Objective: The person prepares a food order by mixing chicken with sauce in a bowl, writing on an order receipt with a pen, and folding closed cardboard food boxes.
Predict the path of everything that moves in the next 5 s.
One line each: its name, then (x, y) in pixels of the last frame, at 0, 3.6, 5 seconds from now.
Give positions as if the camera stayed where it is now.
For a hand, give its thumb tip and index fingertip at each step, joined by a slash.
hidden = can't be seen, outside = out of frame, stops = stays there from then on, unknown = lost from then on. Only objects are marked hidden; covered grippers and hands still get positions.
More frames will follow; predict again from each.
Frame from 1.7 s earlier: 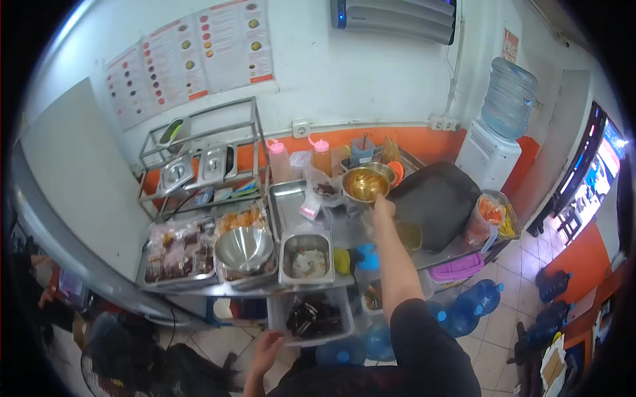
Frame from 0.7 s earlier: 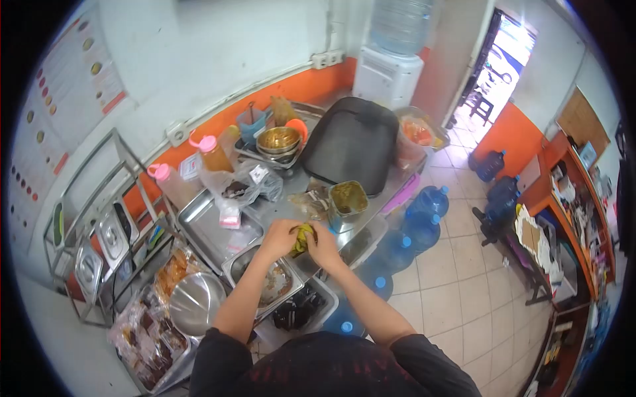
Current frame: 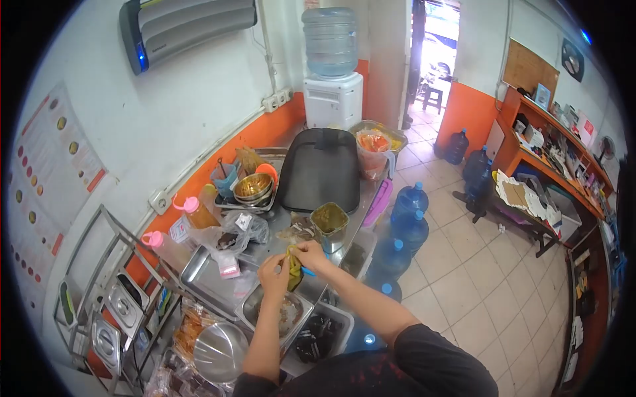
left hand: (284, 258)/(284, 257) (591, 327)/(589, 329) unknown

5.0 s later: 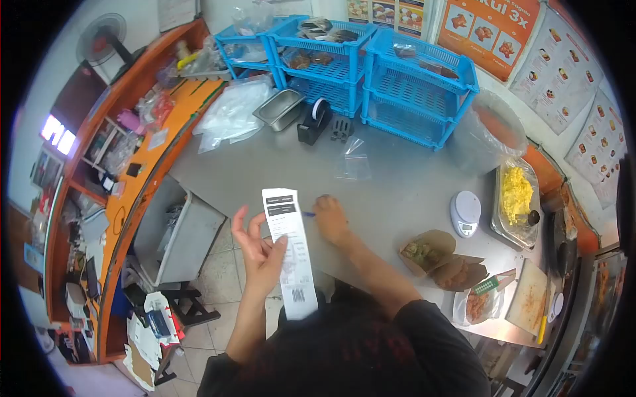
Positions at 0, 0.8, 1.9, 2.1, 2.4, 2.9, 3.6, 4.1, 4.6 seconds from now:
white order receipt: (291, 253) (354, 221) (353, 212) (353, 211) (353, 212) (353, 212) (352, 213) (346, 206) (330, 179)
blue pen: (309, 213) (379, 235) (360, 231) (362, 232) (361, 233) (362, 237) (357, 243) (334, 165) (334, 165)
left hand: (288, 236)/(277, 212) (349, 236)/(357, 210) stops
right hand: (323, 215)/(319, 209) (395, 231)/(375, 230) (361, 221)/(362, 225) (354, 227)/(356, 230) (353, 229)/(354, 231) (354, 232)/(355, 234) (354, 235)/(356, 236) (369, 228)/(384, 220) (397, 270)/(404, 270)

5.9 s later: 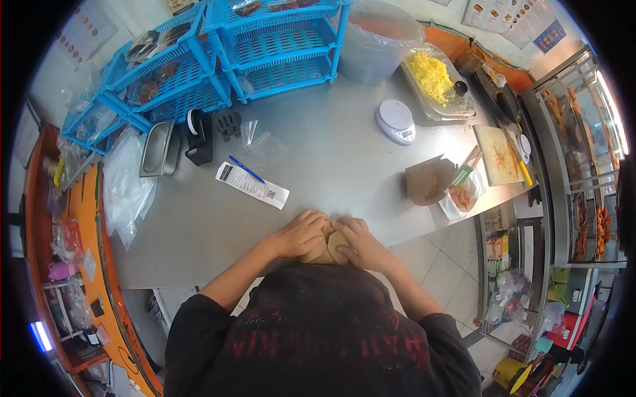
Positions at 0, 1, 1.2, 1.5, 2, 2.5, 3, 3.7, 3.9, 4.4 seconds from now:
right hand: (338, 252)/(335, 223) (336, 244)/(330, 241) (337, 244)/(332, 242) (337, 243)/(335, 242) (339, 244)/(336, 243) (336, 244)/(325, 235) (335, 241)/(330, 234) stops

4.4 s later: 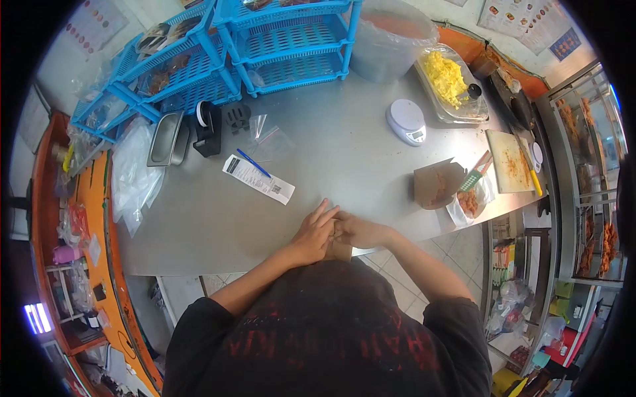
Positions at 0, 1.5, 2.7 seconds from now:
white order receipt: (258, 180) (258, 180) (275, 179)
brown cardboard food box: (338, 245) (313, 235) (313, 235)
left hand: (329, 238)/(330, 231) (202, 155)/(208, 155) (233, 171)/(232, 171)
right hand: (339, 240)/(333, 234) (200, 132)/(204, 140) (233, 228)/(236, 238)

